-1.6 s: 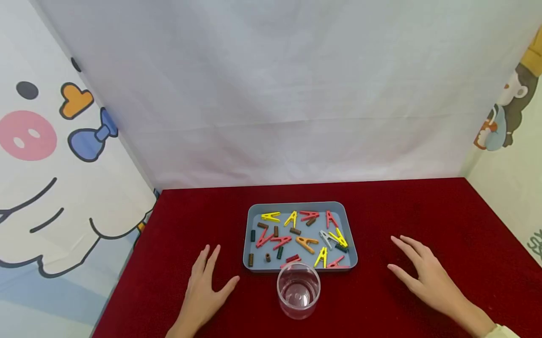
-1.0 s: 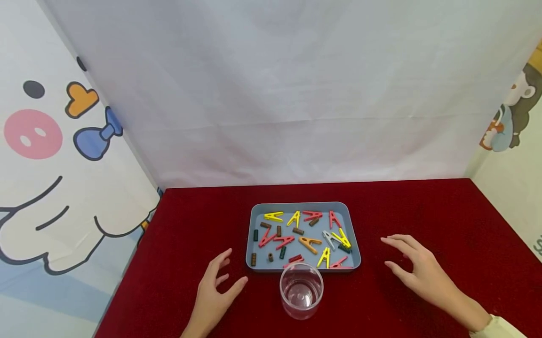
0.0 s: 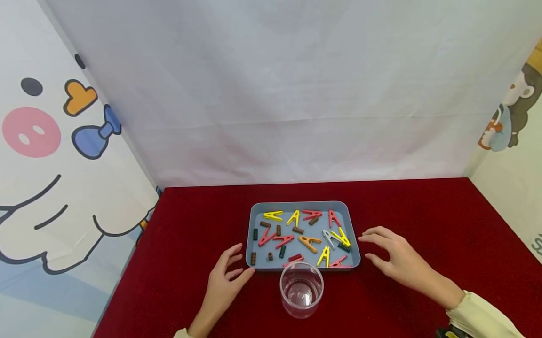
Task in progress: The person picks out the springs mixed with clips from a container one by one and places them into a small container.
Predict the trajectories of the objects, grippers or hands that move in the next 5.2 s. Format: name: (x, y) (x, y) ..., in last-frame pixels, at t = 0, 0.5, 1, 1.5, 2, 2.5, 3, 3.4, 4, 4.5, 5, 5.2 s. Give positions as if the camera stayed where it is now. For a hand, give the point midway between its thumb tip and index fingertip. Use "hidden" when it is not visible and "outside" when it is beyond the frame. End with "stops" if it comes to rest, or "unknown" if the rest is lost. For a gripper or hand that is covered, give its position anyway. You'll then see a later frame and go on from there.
right hand: (354, 243) (343, 241) (335, 242) (334, 241) (333, 244) (336, 245) (338, 245) (337, 243) (339, 243) (339, 243) stops

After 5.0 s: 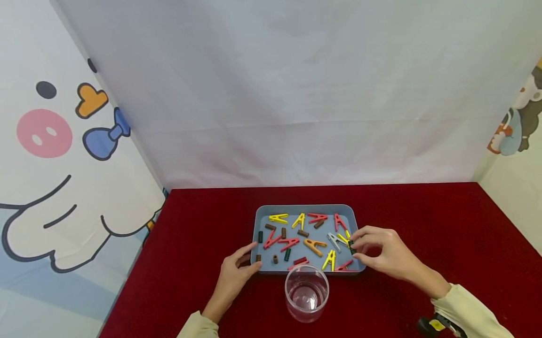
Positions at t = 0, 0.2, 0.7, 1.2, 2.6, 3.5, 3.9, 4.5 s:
dark green spring: (351, 248) (351, 249) (347, 253) (342, 258) (323, 275) (315, 282) (304, 288) (299, 284)
right hand: (345, 250) (344, 251) (340, 255) (336, 260) (319, 276) (310, 283) (305, 282) (302, 264)

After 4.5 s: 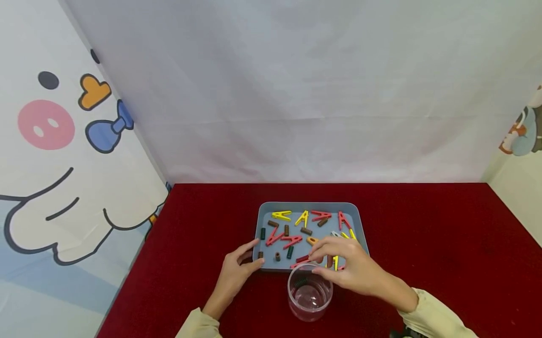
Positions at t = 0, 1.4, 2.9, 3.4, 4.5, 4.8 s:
right hand: (305, 262) (301, 245) (295, 249) (295, 246) stops

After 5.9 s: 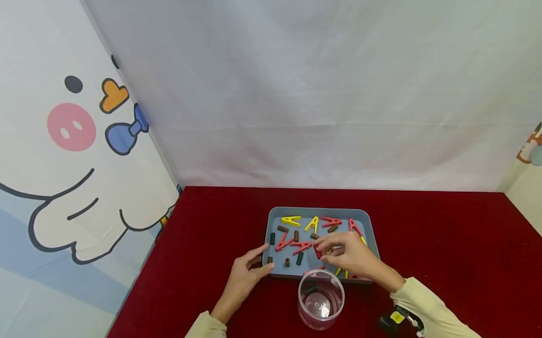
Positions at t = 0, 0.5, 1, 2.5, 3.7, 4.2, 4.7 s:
red spring: (318, 252) (321, 246) (324, 250) (326, 269) (323, 287) (323, 291) hidden
right hand: (313, 250) (316, 244) (319, 249) (321, 267) (319, 284) (318, 286) (316, 279)

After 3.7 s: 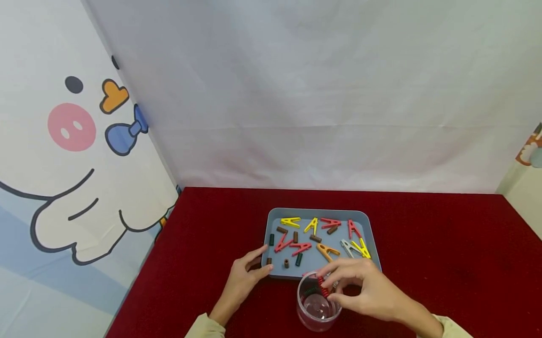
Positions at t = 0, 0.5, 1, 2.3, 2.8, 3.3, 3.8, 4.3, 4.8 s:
right hand: (319, 285) (318, 287) (317, 279) (305, 254) (300, 253) (298, 253) (296, 253) stops

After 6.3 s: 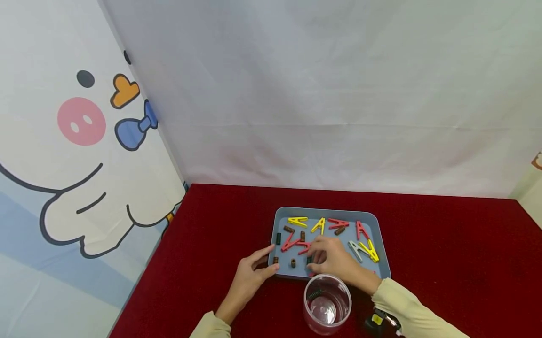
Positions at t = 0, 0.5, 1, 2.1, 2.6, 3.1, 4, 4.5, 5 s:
dark green spring: (309, 260) (310, 259) (314, 258) (320, 255) (323, 255) (327, 256) (328, 261) (328, 266) (329, 273)
right hand: (302, 257) (304, 255) (308, 255) (314, 252) (317, 252) (320, 254) (323, 257) (323, 262) (323, 268)

